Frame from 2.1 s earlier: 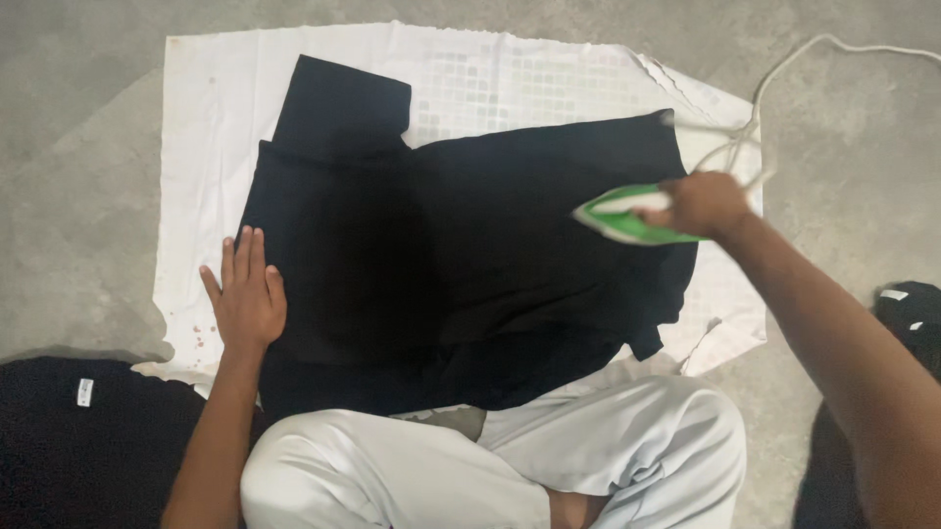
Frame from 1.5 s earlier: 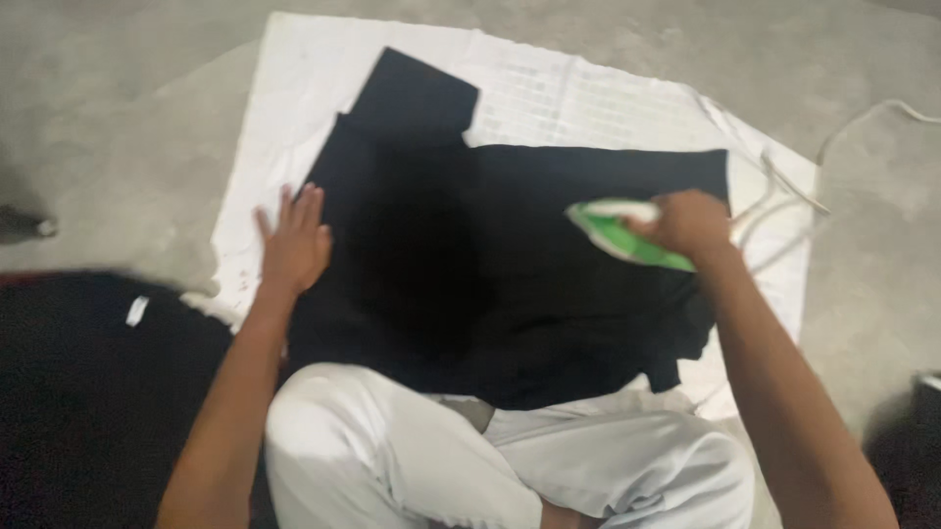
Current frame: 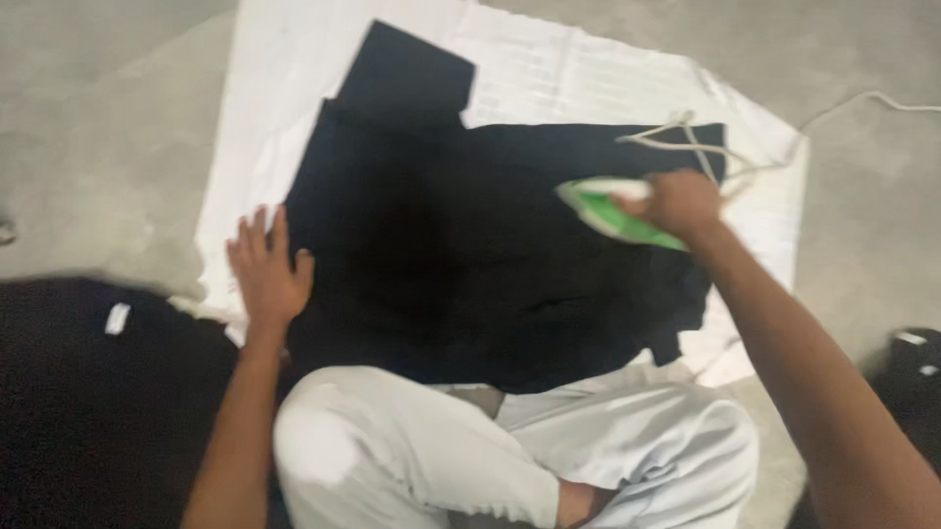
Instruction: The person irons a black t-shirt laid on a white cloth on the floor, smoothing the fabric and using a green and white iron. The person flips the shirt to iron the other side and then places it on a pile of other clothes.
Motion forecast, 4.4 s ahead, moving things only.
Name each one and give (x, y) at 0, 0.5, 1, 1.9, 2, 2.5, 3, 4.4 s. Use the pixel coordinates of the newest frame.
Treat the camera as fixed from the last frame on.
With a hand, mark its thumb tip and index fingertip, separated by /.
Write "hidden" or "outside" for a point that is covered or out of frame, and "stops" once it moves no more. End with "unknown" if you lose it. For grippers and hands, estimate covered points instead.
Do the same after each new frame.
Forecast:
black t-shirt: (488, 250) (488, 250) (488, 250) (493, 244) (485, 241) (495, 239) (507, 246) (512, 245)
green and white iron: (629, 210) (642, 213) (802, 257) (856, 210) (855, 211) (824, 219) stops
left hand: (305, 255)/(282, 208) (307, 256)/(280, 209) (310, 250)/(285, 204) (301, 244)/(272, 200) (293, 241)/(262, 197) (294, 246)/(281, 245) (278, 195)/(275, 187) (258, 262)/(247, 243)
right hand: (614, 202)/(653, 199) (633, 203)/(663, 203) (798, 225)/(827, 257) (861, 243)/(825, 228) (860, 245)/(825, 229) (711, 270)/(730, 268) (714, 236)/(712, 232) (724, 295)/(756, 268)

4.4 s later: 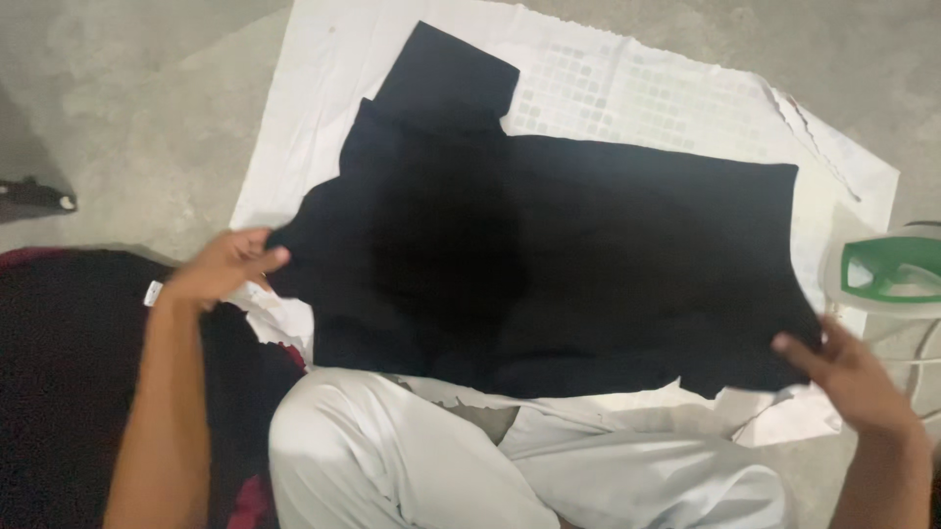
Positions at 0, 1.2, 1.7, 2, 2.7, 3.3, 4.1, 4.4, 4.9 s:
black t-shirt: (544, 262) (555, 191) (550, 250) (549, 255) (562, 209) (557, 202) (570, 134) (577, 131) (564, 145)
left hand: (286, 255)/(281, 234) (369, 230)/(379, 238) (347, 114)/(336, 98) (411, 84)/(378, 28) unknown
right hand: (778, 342)/(822, 316) (757, 276)/(749, 270) (760, 224)/(760, 222) (742, 177)/(754, 147) (804, 104)/(846, 50) (782, 215)/(819, 227) (849, 105)/(883, 109) (687, 283)/(700, 256) (490, 320)/(487, 297)

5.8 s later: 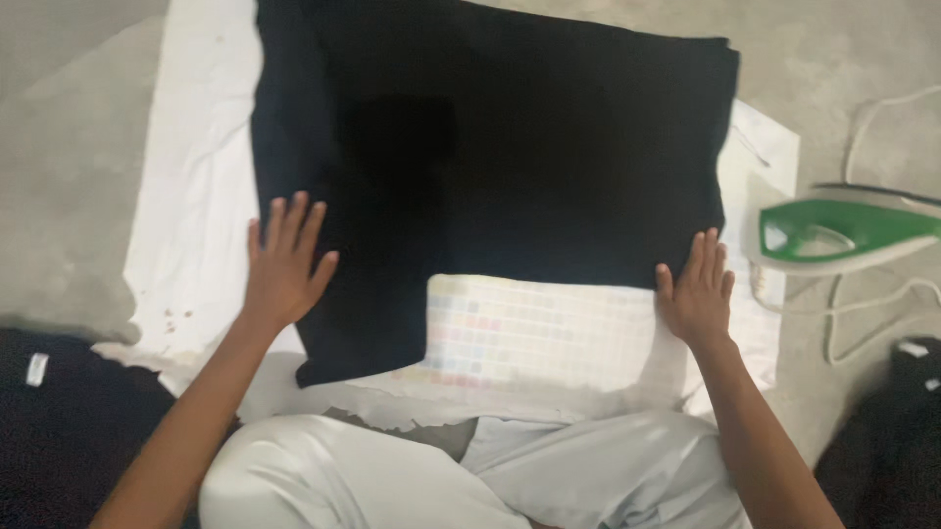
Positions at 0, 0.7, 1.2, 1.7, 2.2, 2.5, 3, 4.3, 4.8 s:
green and white iron: (845, 234) (845, 234) (845, 234) (782, 183) (628, 209) (619, 239) (656, 216) (607, 219) (498, 201)
left hand: (334, 252)/(323, 205) (333, 254)/(319, 207) (329, 250)/(325, 197) (324, 264)/(312, 214) stops
right hand: (658, 261)/(695, 235) (719, 248)/(735, 257) (768, 298)/(795, 297) (770, 222)/(795, 213) (616, 190)/(652, 207) (615, 233)/(654, 238) (643, 206)/(686, 218) (583, 205)/(626, 219) (453, 179)/(508, 189)

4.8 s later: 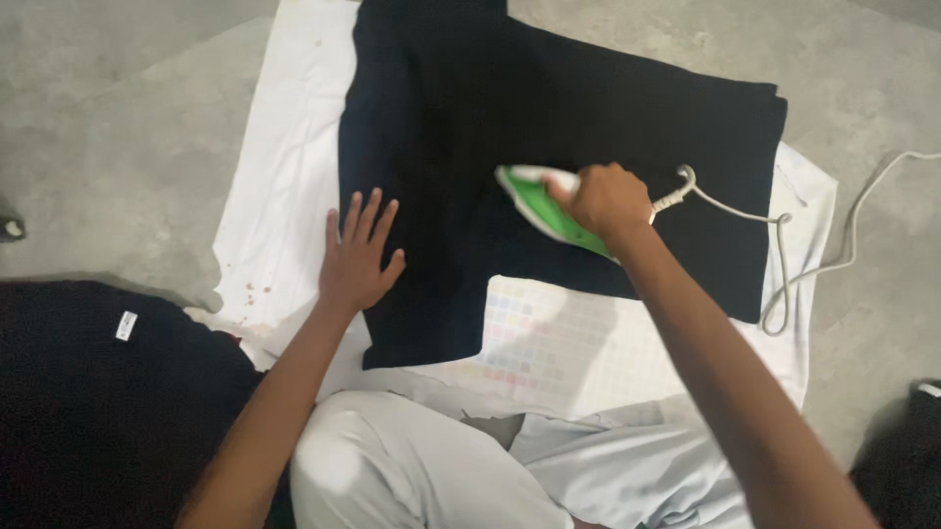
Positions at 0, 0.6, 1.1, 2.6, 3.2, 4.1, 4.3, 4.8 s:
green and white iron: (566, 210) (522, 213) (437, 192) (500, 243) (411, 300) (478, 351) (508, 342) (458, 290)
left hand: (400, 255)/(394, 204) (399, 253)/(376, 201) (383, 251)/(367, 205) (368, 240)/(380, 212) (351, 210)/(363, 184) (350, 206)/(364, 180) (346, 208)/(352, 182) (409, 349)/(363, 273)
right hand: (537, 184)/(579, 199) (491, 184)/(537, 193) (395, 160)/(446, 168) (464, 230)/(512, 235) (380, 299)/(435, 296) (444, 377)/(497, 361) (482, 332)/(531, 333) (424, 269)/(474, 278)

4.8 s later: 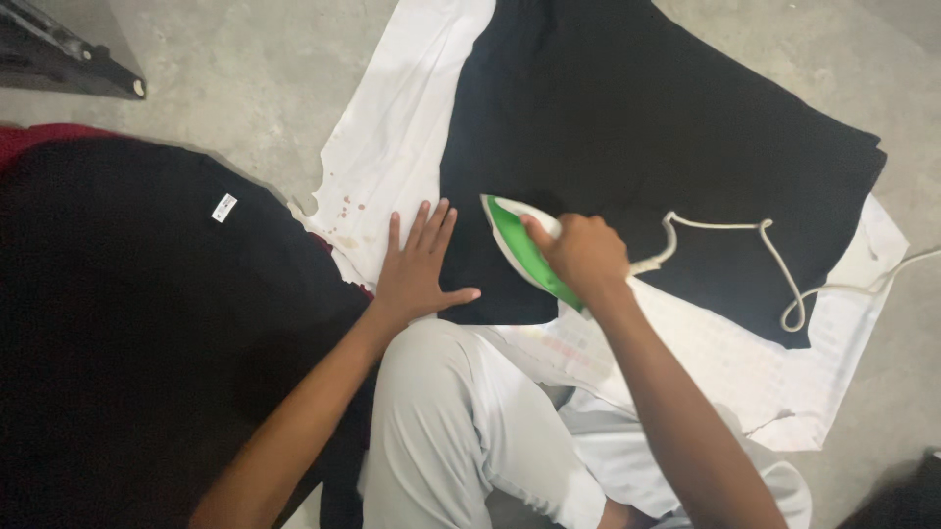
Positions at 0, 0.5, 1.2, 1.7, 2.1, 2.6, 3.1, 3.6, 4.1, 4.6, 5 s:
green and white iron: (541, 250) (523, 250) (545, 264) (677, 308) (623, 213) (621, 215) (576, 126) (537, 84) (774, 197) (652, 182) (753, 251)
left hand: (484, 294)/(454, 212) (477, 309)/(441, 212) (477, 312)/(440, 211) (478, 309)/(464, 209) (497, 260)/(510, 213) (500, 255)/(514, 209) (496, 256)/(512, 209) (496, 255)/(512, 207) (496, 259)/(514, 211) (498, 258)/(516, 210) (487, 260)/(507, 210)
right hand: (525, 219)/(561, 242) (509, 240)/(551, 256) (527, 255)/(571, 271) (671, 273)/(695, 297) (614, 185)/(642, 208) (611, 193)/(642, 215) (560, 90)/(596, 107) (515, 44)/(554, 70) (777, 156)/(799, 182) (654, 150)/(677, 185) (762, 227)/(780, 267)

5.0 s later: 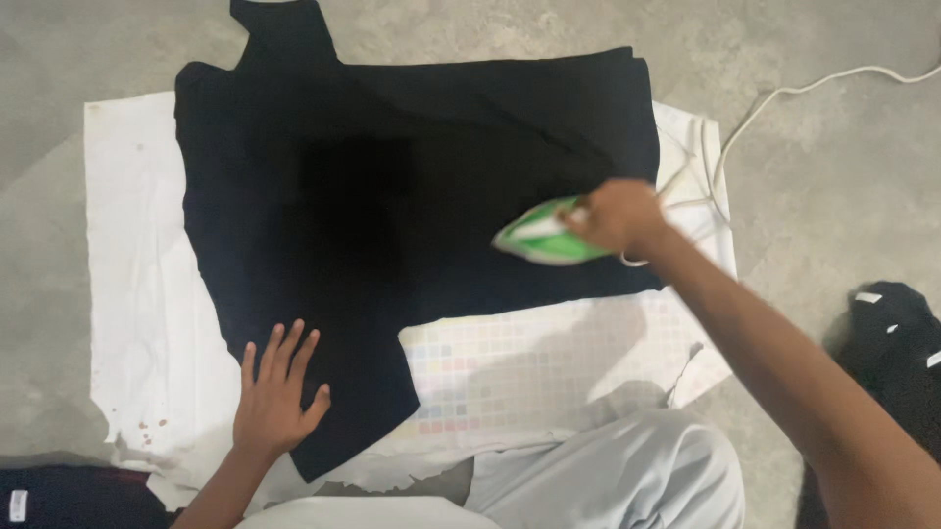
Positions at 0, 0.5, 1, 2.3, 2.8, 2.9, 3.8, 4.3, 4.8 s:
black t-shirt: (415, 194) (415, 194) (426, 196) (422, 232) (412, 215) (402, 219) (461, 242) (459, 258) (452, 266)
green and white iron: (562, 232) (526, 242) (632, 266) (584, 240) (771, 199) (788, 194) (750, 231) (730, 233) (509, 269)
left hand: (324, 387)/(312, 331) (335, 398)/(315, 335) (369, 439)/(356, 380) (325, 296)/(297, 251) (593, 311)/(599, 281) (640, 293)/(637, 269) (550, 364)/(567, 342) (408, 474)/(422, 475) (299, 258)/(280, 220)
right hand: (552, 209)/(596, 231) (515, 218)/(552, 228) (632, 222)/(651, 249) (584, 195)/(621, 238) (797, 137)/(819, 201) (825, 125)/(851, 197) (768, 180)/(806, 243) (742, 183)/(769, 240) (495, 256)/(532, 260)

